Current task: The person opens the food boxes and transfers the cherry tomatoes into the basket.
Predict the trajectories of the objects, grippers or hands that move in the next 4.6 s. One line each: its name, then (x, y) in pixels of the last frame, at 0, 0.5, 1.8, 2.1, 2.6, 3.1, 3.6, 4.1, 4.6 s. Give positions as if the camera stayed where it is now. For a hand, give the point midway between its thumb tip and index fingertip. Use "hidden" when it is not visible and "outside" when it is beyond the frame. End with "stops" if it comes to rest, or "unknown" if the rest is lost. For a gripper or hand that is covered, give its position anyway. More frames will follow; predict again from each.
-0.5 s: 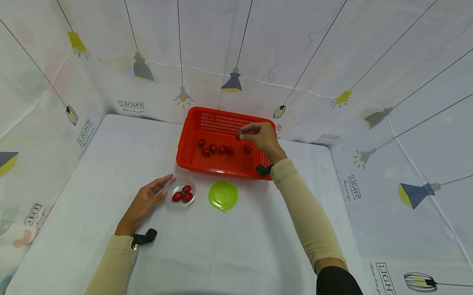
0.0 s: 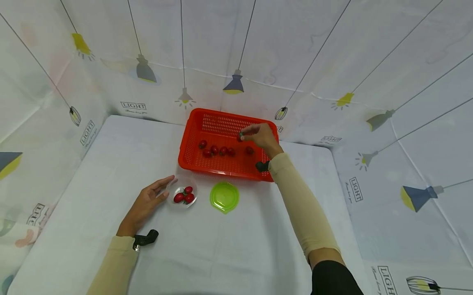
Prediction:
red cherry tomato: (239, 138) (239, 142) (238, 151) stops
right hand: (247, 136) (246, 141) (244, 149) (244, 146) (242, 134) (236, 146) (221, 167) (204, 182) (194, 189)

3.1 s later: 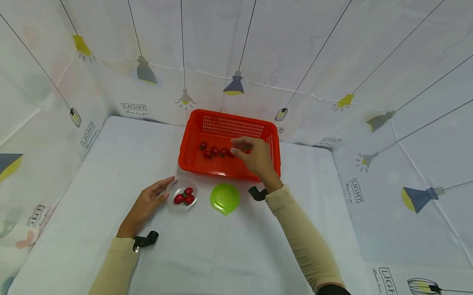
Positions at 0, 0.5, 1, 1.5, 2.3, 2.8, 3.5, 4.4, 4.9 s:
red cherry tomato: (178, 199) (178, 199) (178, 199) (178, 199) (178, 199) (176, 200) (178, 197) (195, 173) (212, 157)
right hand: (236, 147) (221, 168) (205, 183) (194, 190) (188, 190) (182, 196) (182, 197) (202, 171) (219, 154)

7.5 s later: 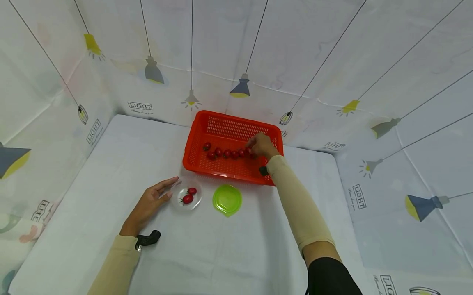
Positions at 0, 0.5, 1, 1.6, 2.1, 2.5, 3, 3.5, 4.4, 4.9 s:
right hand: (254, 149) (252, 149) (256, 140) (240, 142) (212, 170) (202, 182) (199, 188) (192, 196) (185, 199) (191, 194)

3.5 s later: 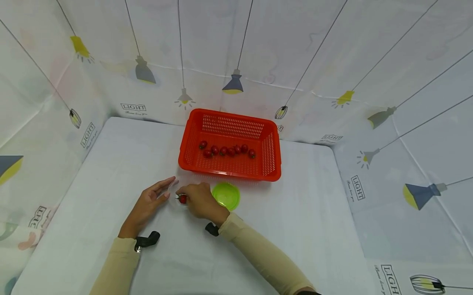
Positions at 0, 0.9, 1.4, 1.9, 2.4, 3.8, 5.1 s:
red cherry tomato: (183, 199) (176, 199) (182, 194) (187, 190) (192, 185) (210, 171) (215, 165)
right hand: (188, 195) (182, 199) (187, 194) (192, 191) (197, 185) (215, 172) (220, 166)

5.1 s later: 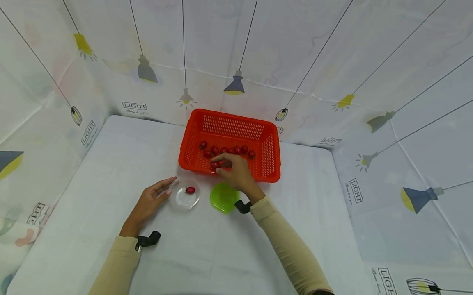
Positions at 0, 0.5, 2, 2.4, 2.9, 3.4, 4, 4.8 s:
red cherry tomato: (215, 166) (214, 163) (216, 153) (219, 155) (220, 159) stops
right hand: (220, 166) (219, 162) (227, 153) (228, 154) (228, 157) (228, 158) (227, 151) (201, 162)

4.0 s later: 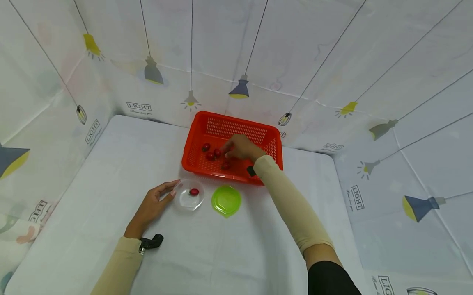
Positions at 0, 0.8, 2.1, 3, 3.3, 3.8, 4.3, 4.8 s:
right hand: (230, 154) (206, 164) (199, 184) (196, 188) (198, 189) (201, 189) (196, 192) (194, 191)

